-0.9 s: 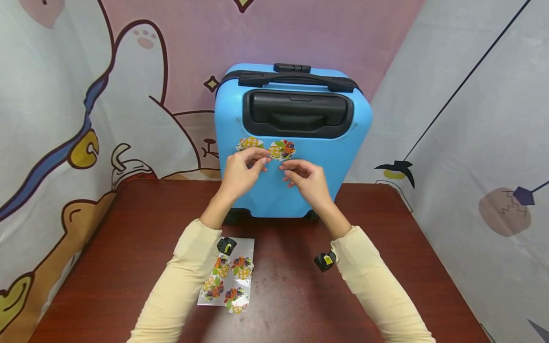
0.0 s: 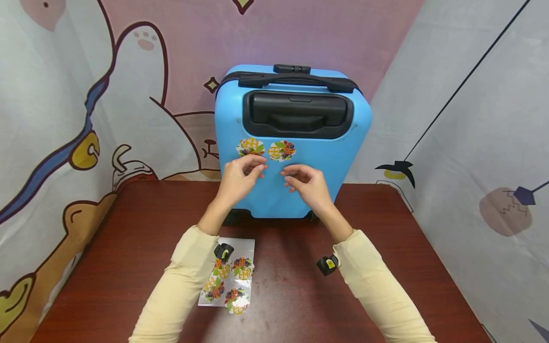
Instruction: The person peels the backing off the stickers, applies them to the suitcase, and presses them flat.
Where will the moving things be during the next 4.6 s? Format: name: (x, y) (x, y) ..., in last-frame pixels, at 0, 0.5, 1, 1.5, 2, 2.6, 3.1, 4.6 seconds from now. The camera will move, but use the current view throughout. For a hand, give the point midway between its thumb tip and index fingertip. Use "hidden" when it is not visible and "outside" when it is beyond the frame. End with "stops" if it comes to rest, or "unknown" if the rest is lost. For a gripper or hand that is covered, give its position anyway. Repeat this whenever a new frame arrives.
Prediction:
left hand: (271, 164) (263, 175) (252, 186) (240, 206) (226, 226) (211, 250) (212, 256) (221, 256)
right hand: (290, 174) (286, 185) (278, 208) (272, 232) (267, 247) (260, 259) stops

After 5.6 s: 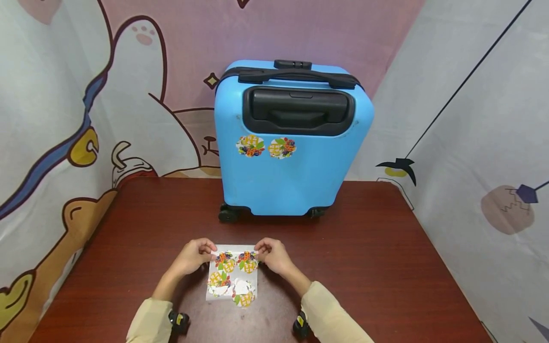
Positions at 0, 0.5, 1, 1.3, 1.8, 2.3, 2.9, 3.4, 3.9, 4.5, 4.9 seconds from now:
round fruit sticker: (248, 262) (248, 263) (250, 263) (250, 263) (250, 262) (251, 260) (252, 253) (254, 248) (255, 245) (256, 242) (259, 230)
left hand: (221, 254) (223, 254) (225, 253) (225, 251) (225, 249) (222, 250) (218, 250) (220, 243) (241, 243) (251, 245) (254, 232)
right hand: (261, 254) (259, 256) (261, 255) (261, 255) (262, 255) (263, 255) (265, 251) (268, 246) (270, 244) (270, 241) (273, 230)

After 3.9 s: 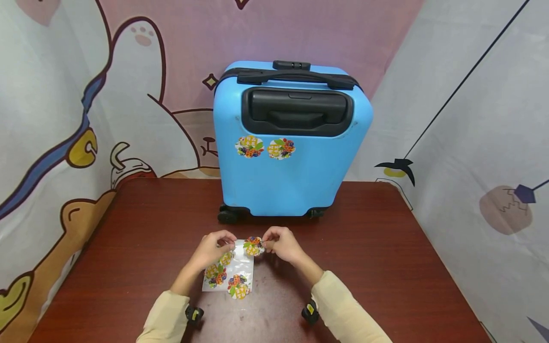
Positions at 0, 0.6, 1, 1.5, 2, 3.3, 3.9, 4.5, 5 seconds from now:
round fruit sticker: (254, 246) (255, 243) (258, 230) (264, 210) (274, 193) (300, 163) (310, 155) stops
left hand: (240, 244) (250, 246) (253, 233) (259, 212) (270, 194) (296, 165) (305, 155) (306, 151) (306, 150)
right hand: (269, 245) (269, 242) (272, 230) (278, 211) (289, 193) (317, 162) (327, 154) (328, 150) (328, 150)

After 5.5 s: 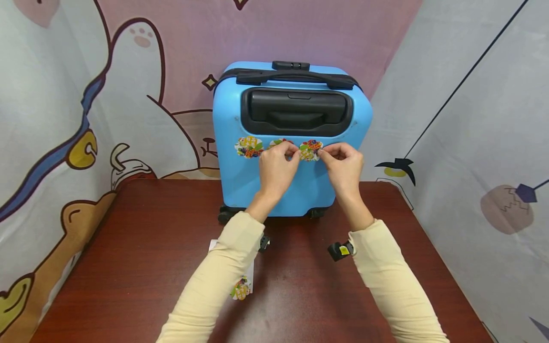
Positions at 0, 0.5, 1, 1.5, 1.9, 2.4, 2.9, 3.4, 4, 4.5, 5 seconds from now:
right hand: (328, 150) (327, 149) (329, 150) (324, 154) (317, 147) (316, 149) (316, 161) (316, 156) (315, 144) (317, 159) (316, 151)

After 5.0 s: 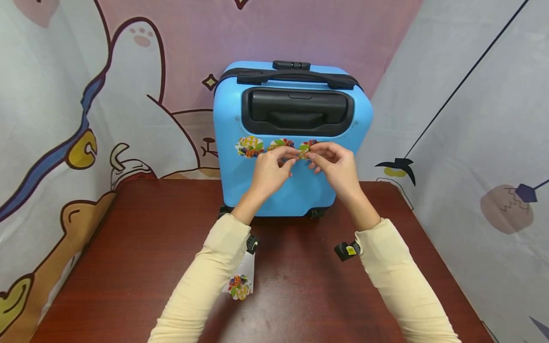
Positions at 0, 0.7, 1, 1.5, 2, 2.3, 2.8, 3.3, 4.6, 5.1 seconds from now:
white sticker backing sheet: (240, 269) (240, 269) (240, 269) (240, 269) (240, 269) (240, 269) (240, 269) (240, 269) (240, 269) (229, 267)
left hand: (304, 155) (304, 156) (304, 156) (303, 157) (293, 165) (284, 172) (268, 187) (259, 198) (217, 241) (215, 250)
right hand: (316, 151) (317, 153) (319, 161) (318, 163) (316, 166) (312, 172) (304, 185) (293, 202) (262, 253) (260, 258)

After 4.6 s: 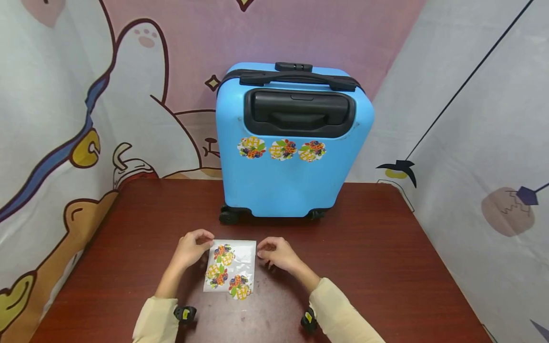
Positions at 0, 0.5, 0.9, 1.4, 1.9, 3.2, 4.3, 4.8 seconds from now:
white sticker backing sheet: (232, 266) (231, 265) (231, 264) (231, 265) (236, 259) (243, 256) (245, 259) (247, 258)
round fruit sticker: (224, 254) (224, 254) (223, 254) (224, 254) (227, 248) (238, 249) (244, 252) (245, 252)
left hand: (218, 241) (216, 250) (217, 252) (218, 251) (222, 245) (233, 244) (241, 244) (239, 243)
right hand: (263, 253) (261, 259) (259, 259) (259, 257) (263, 250) (265, 239) (259, 245) (259, 246)

